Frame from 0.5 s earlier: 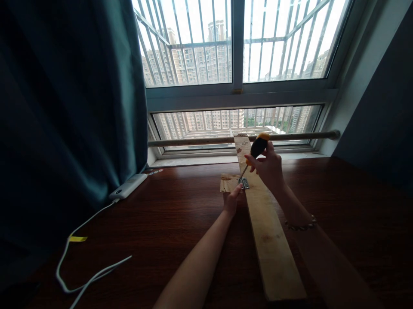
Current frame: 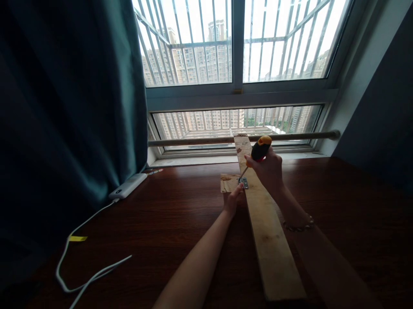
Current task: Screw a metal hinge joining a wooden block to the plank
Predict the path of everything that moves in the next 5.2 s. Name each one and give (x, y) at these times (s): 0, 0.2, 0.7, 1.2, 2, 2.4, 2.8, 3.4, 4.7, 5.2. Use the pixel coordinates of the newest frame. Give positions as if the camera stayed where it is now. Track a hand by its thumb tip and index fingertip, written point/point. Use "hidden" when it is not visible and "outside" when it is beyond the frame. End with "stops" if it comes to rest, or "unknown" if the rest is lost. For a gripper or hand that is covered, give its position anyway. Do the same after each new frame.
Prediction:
black and yellow screwdriver: (257, 154) (260, 152) (293, 165) (323, 209) (330, 205) (336, 204) (354, 167) (318, 145) (337, 139) (318, 142)
small wooden block: (229, 184) (229, 184) (230, 186) (236, 189) stops
small metal screw: hidden hidden (305, 219) (305, 219) hidden hidden (239, 179) (245, 180) hidden hidden
left hand: (242, 185)/(238, 177) (242, 185)/(240, 179) (240, 185)/(242, 184) (235, 191)/(241, 193) (312, 213)/(309, 213) (310, 216)/(308, 212) (238, 177)/(234, 175) (248, 179)/(246, 177) (250, 187)/(248, 183) (234, 193)/(243, 207)
right hand: (247, 155)/(258, 151) (250, 153)/(258, 155) (287, 167)/(286, 157) (329, 215)/(315, 203) (332, 211)/(323, 197) (335, 209)/(329, 196) (352, 164)/(342, 167) (308, 138)/(309, 144) (323, 133)/(326, 138) (306, 137)/(307, 143)

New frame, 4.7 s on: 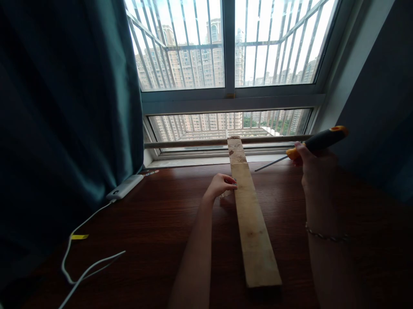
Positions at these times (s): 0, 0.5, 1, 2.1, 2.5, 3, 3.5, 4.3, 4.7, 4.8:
black and yellow screwdriver: (308, 147) (293, 150) (269, 155) (258, 158) (251, 160) (253, 160) stops
small wooden block: (226, 194) (226, 191) (225, 189) (220, 188) stops
left hand: (238, 188)/(237, 184) (224, 194)/(232, 206) (226, 188)/(231, 197) (231, 189)/(230, 200) stops
right hand: (296, 142)/(300, 146) (282, 145)/(285, 149) (258, 156)/(263, 159) (249, 162)/(255, 163) (242, 171)/(248, 163) (240, 165)/(248, 161) (242, 165)/(253, 161) (245, 162)/(255, 157) (243, 168)/(252, 163) (244, 163)/(255, 163)

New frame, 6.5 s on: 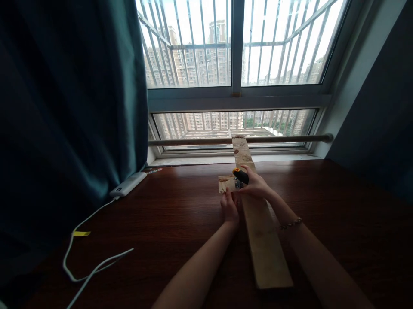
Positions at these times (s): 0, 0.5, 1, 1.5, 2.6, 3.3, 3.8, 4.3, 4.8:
black and yellow screwdriver: (241, 176) (241, 176) (241, 176) (241, 176) (242, 176) (297, 155) (273, 161) (285, 165) (236, 182)
small wooden block: (226, 185) (235, 178) (235, 178) (235, 178) (230, 183) (226, 184) stops
small metal screw: hidden hidden hidden hidden hidden (239, 192) (242, 219) stops
left hand: (229, 189)/(233, 200) (229, 175)/(227, 174) (237, 183)/(235, 180) (238, 185)/(237, 178) (233, 188)/(225, 182) (237, 190)/(240, 191) (236, 189)/(239, 193) (235, 191)/(239, 196) (238, 198)/(240, 196)
right hand: (239, 192)/(241, 166) (239, 192)/(241, 168) (239, 192)/(240, 170) (238, 190)/(240, 171) (239, 191)/(240, 172) (296, 145)/(288, 157) (260, 159)/(268, 172) (271, 162)/(280, 164) (236, 194)/(233, 167)

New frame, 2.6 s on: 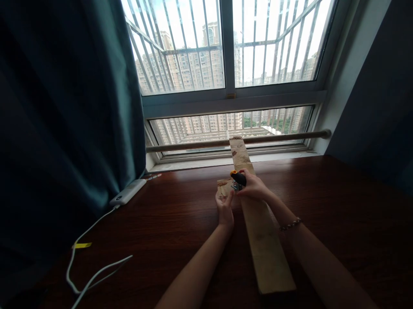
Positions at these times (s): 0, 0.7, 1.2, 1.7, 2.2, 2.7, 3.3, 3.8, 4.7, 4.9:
black and yellow screwdriver: (239, 179) (291, 156) (267, 163) (281, 166) (234, 185) (236, 183) (236, 182) (236, 182) (270, 179) (272, 185)
small metal screw: hidden (238, 195) (242, 222) (242, 222) (242, 222) (242, 222) hidden hidden (222, 184) (222, 184)
left hand: (231, 191)/(224, 185) (236, 193)/(239, 193) (235, 192)/(238, 196) (234, 194)/(238, 198) (237, 200)/(240, 198) (236, 202)/(240, 201) (237, 223)/(236, 222) (232, 185)/(228, 182) (222, 185)/(218, 191) (222, 185)/(218, 191)
right hand: (238, 194)/(238, 174) (290, 145)/(283, 158) (255, 161)/(263, 174) (267, 163)/(277, 165) (235, 197)/(231, 169) (236, 196)/(232, 171) (237, 196)/(234, 171) (236, 196)/(234, 170) (262, 175)/(264, 174) (267, 183)/(269, 181)

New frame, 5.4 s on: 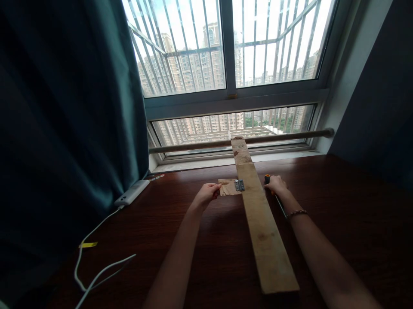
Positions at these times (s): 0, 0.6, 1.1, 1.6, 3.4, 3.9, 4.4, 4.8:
left hand: (224, 185)/(220, 192) (224, 184)/(223, 190) (223, 179)/(222, 176) (236, 185)/(234, 181) unknown
right hand: (265, 186)/(270, 182) (238, 197)/(233, 172) (237, 196)/(235, 176) stops

